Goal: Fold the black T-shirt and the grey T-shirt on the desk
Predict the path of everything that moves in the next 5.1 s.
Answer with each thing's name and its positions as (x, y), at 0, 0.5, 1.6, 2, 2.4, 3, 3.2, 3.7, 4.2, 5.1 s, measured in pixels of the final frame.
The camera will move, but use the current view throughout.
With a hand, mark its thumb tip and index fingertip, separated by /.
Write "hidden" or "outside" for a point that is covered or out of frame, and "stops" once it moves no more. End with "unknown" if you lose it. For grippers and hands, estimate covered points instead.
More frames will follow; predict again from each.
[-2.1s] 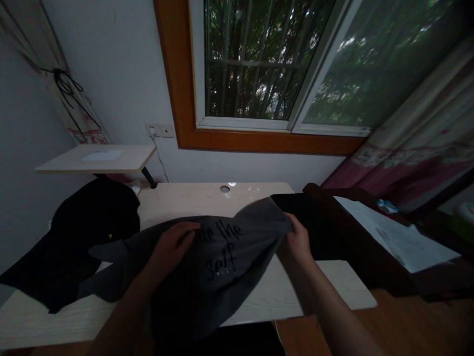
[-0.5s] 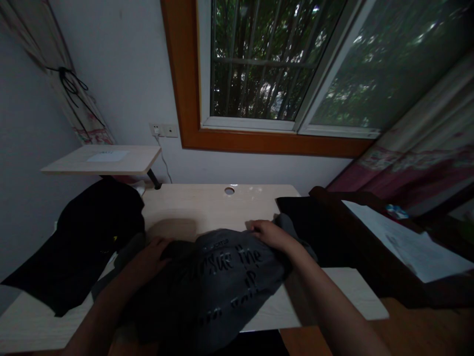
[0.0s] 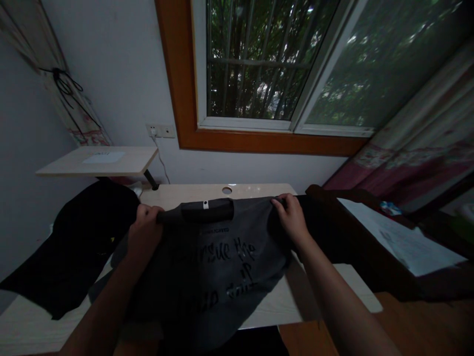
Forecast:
grey T-shirt with black lettering: (207, 280) (208, 286) (206, 252) (206, 253) (212, 245) (216, 238) (215, 229) (216, 225) (215, 227) (212, 244)
left hand: (160, 218)/(162, 214) (177, 230)/(173, 219) (182, 229)/(184, 224) (159, 246)/(155, 231) (179, 257)/(174, 231) (185, 234)/(187, 222) (186, 225)/(186, 214) (185, 226)/(182, 213) (184, 245)/(177, 223) (141, 268)/(147, 245)
right hand: (274, 201)/(277, 201) (264, 217)/(266, 211) (250, 237)/(246, 229) (256, 234)/(258, 242) (267, 213)/(265, 208) (253, 217)/(252, 208) (250, 211)/(248, 202) (250, 209)/(248, 201) (269, 229)/(268, 216) (281, 250)/(274, 232)

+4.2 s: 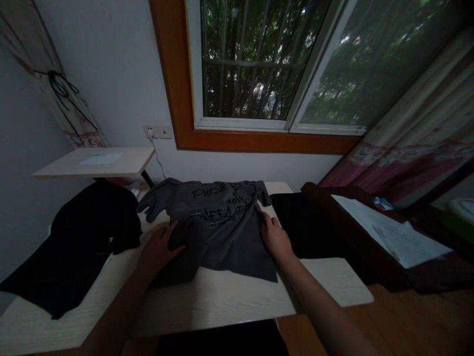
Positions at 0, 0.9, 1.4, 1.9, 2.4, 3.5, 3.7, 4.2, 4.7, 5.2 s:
grey T-shirt with black lettering: (213, 225) (210, 242) (208, 243) (210, 250) (206, 254) (208, 256) (208, 258) (208, 261) stops
left hand: (182, 244)/(175, 222) (140, 267)/(146, 244) (149, 245)/(150, 225) (143, 259)/(153, 250) (135, 270)/(144, 262) unknown
right hand: (265, 226)/(265, 214) (277, 246)/(270, 229) (267, 242)/(263, 227) (281, 246)/(272, 229) (274, 246)/(268, 234) (271, 233)/(267, 229) (274, 239)/(271, 237) (277, 253)/(274, 246) (256, 233)/(253, 229) (257, 238)/(260, 239)

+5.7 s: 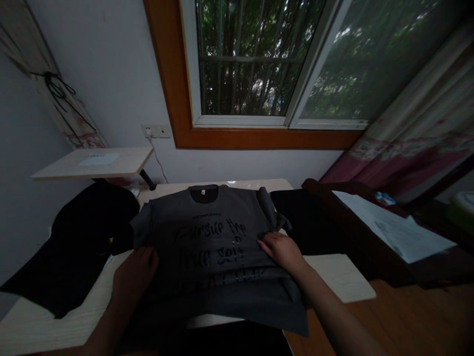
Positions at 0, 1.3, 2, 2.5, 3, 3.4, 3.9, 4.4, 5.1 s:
grey T-shirt with black lettering: (209, 264) (208, 263) (209, 263) (208, 262) (209, 255) (210, 255) (211, 255) (210, 256) (210, 250)
left hand: (153, 257)/(155, 258) (186, 209)/(181, 200) (168, 211)/(168, 208) (174, 208)/(170, 200) (177, 201)/(175, 195) (176, 203)/(179, 195) (172, 222)/(173, 214) (169, 232)/(169, 223) (173, 214)/(172, 206)
right hand: (260, 242)/(266, 247) (225, 205)/(227, 195) (244, 203)/(244, 197) (242, 200)/(243, 194) (240, 194)/(243, 188) (241, 195)/(243, 188) (244, 203)/(244, 196) (252, 220)/(250, 211) (247, 204)/(248, 196)

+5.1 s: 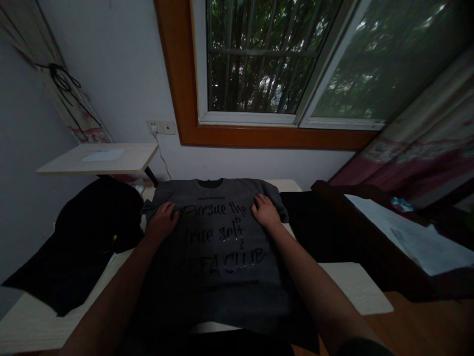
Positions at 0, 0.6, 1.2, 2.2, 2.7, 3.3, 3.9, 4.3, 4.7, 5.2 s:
grey T-shirt with black lettering: (214, 251) (214, 248) (214, 252) (212, 244) (213, 237) (213, 236) (211, 239) (211, 241) stops
left hand: (177, 213)/(176, 204) (177, 208)/(178, 199) (170, 240)/(172, 228) (174, 216)/(176, 206) (176, 206)/(177, 197) (173, 211)/(175, 202) (152, 237)/(152, 228) (144, 245)/(150, 233) (140, 251)/(138, 241) (138, 257)/(133, 247)
right hand: (254, 205)/(255, 197) (253, 199)/(252, 192) (263, 226)/(260, 217) (257, 205)/(255, 198) (255, 197)/(254, 190) (256, 202)/(256, 194) (274, 228)/(273, 218) (281, 238)/(279, 228) (283, 242)/(284, 232) (286, 246)/(287, 235)

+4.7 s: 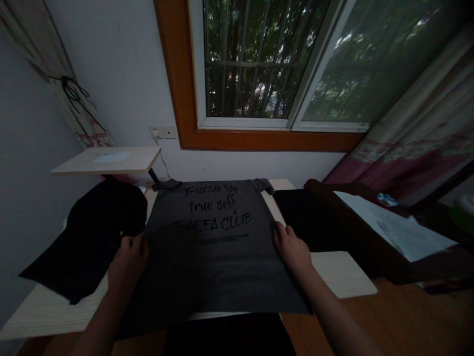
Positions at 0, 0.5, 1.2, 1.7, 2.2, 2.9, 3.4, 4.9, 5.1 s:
left hand: (145, 244)/(143, 236) (144, 249)/(138, 241) (142, 262)/(134, 246) (140, 267)/(132, 252) (164, 239)/(163, 226) (199, 219)/(198, 209) (168, 223)/(167, 214) (162, 227)/(164, 218) (162, 226)/(163, 218)
right hand: (277, 233)/(278, 225) (280, 237)/(281, 228) (280, 244)/(281, 233) (283, 248)/(288, 235) (271, 233)/(267, 220) (228, 215)/(229, 207) (254, 215)/(254, 207) (259, 217)/(258, 210) (259, 217)/(258, 210)

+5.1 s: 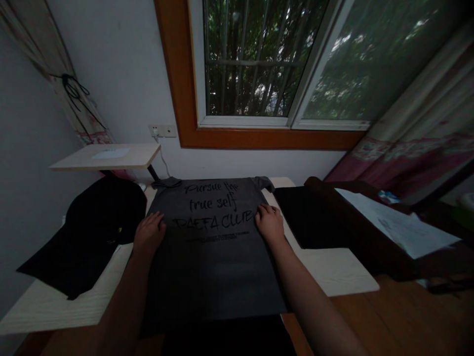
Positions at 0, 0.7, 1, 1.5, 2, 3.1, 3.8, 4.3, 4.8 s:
left hand: (162, 223)/(163, 215) (159, 222)/(159, 214) (158, 222)/(158, 215) (157, 222)/(159, 215) (153, 220)/(153, 214) stops
right hand: (259, 214)/(259, 207) (262, 213)/(262, 207) (262, 213)/(262, 207) (262, 212)/(261, 208) (263, 213)/(262, 207) (264, 214)/(262, 208) (263, 214)/(262, 208) (267, 215)/(263, 209) (269, 218)/(263, 210)

